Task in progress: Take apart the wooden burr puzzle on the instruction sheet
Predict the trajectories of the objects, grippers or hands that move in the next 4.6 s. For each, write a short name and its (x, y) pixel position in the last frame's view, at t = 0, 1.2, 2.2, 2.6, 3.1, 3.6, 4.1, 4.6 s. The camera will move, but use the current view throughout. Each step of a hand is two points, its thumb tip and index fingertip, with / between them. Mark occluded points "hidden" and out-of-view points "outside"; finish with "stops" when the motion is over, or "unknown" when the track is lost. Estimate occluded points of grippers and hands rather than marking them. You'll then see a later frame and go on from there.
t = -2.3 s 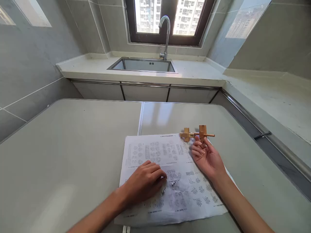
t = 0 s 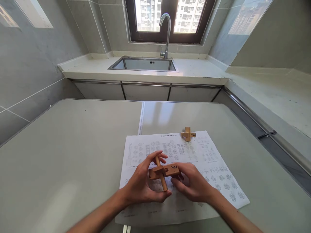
flat notched wooden slat: (158, 170) (163, 178) (142, 149) (135, 152) stops
flat slotted wooden slat: (162, 179) (165, 157) (169, 156) (166, 164) (160, 171) (157, 165) (157, 166) (152, 160)
flat notched wooden slat: (169, 170) (170, 158) (173, 155) (170, 162) (166, 167) (170, 162) stops
left hand: (169, 195)/(163, 153) (166, 179)/(171, 178) (145, 149)/(142, 150) (149, 155)/(147, 143) (166, 188)/(160, 151) (162, 182)/(158, 149) (162, 183)/(159, 151) (155, 174)/(155, 146)
right hand: (170, 178)/(171, 181) (179, 155)/(184, 168) (182, 152)/(187, 164) (179, 159)/(185, 169) (174, 164)/(180, 174) (180, 157)/(187, 169) stops

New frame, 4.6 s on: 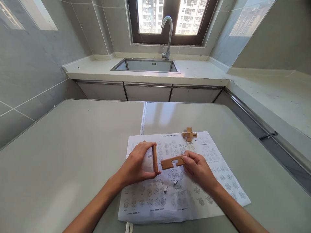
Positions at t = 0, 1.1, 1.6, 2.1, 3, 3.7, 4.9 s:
flat slotted wooden slat: (155, 159) (163, 176) (157, 159) (145, 145) (141, 142) stops
flat notched wooden slat: (173, 162) (167, 165) (157, 157) (148, 150) (146, 147) stops
notched wooden block: (189, 133) (189, 133) (189, 133) (189, 133) (189, 132) (182, 136) (168, 163)
notched wooden block: (188, 135) (188, 135) (188, 135) (188, 135) (187, 134) (179, 136) (170, 163)
notched wooden block: (189, 138) (189, 138) (189, 138) (189, 138) (189, 136) (182, 140) (168, 166)
left hand: (157, 172)/(157, 145) (164, 191)/(174, 165) (149, 166)/(163, 158) (145, 153)/(147, 139) (153, 158)/(158, 146) (153, 158)/(158, 150) (164, 168)/(165, 158)
right hand: (183, 156)/(190, 167) (172, 166)/(170, 166) (172, 165)/(170, 166) (174, 164)/(171, 165) (186, 148)/(192, 129) (187, 150)/(185, 138) (176, 164)/(177, 170)

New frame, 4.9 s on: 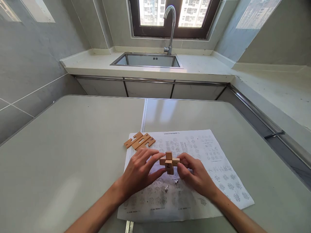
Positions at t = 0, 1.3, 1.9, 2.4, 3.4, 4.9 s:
notched wooden block: (169, 162) (169, 183) (169, 173) (167, 174) (164, 171) (158, 151)
notched wooden block: (171, 162) (171, 180) (165, 171) (164, 171) (171, 163) (170, 167)
notched wooden block: (169, 165) (167, 176) (173, 170) (172, 170) (176, 161) (178, 170)
left hand: (164, 167)/(166, 157) (172, 204)/(175, 165) (172, 186)/(172, 158) (168, 185)/(173, 161) (161, 175)/(169, 157) (168, 171)/(169, 170)
right hand: (177, 163)/(178, 169) (173, 183)/(173, 190) (173, 172)/(171, 171) (171, 172)/(174, 172) (176, 166)/(173, 163) (184, 177)/(168, 160)

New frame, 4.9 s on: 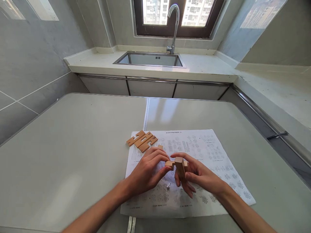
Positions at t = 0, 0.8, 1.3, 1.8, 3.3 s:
notched wooden block: (172, 164) (166, 156) (167, 163) (164, 162) hidden
notched wooden block: (180, 168) (178, 159) (176, 161) hidden hidden
left hand: (170, 168)/(172, 167) (165, 160)/(161, 163) (168, 170)/(164, 167) (169, 173)/(169, 161) (164, 163)/(169, 161)
right hand: (186, 174)/(171, 158) (177, 166)/(174, 153) (176, 166)/(173, 155) (172, 171)/(168, 160) (176, 165)/(171, 161)

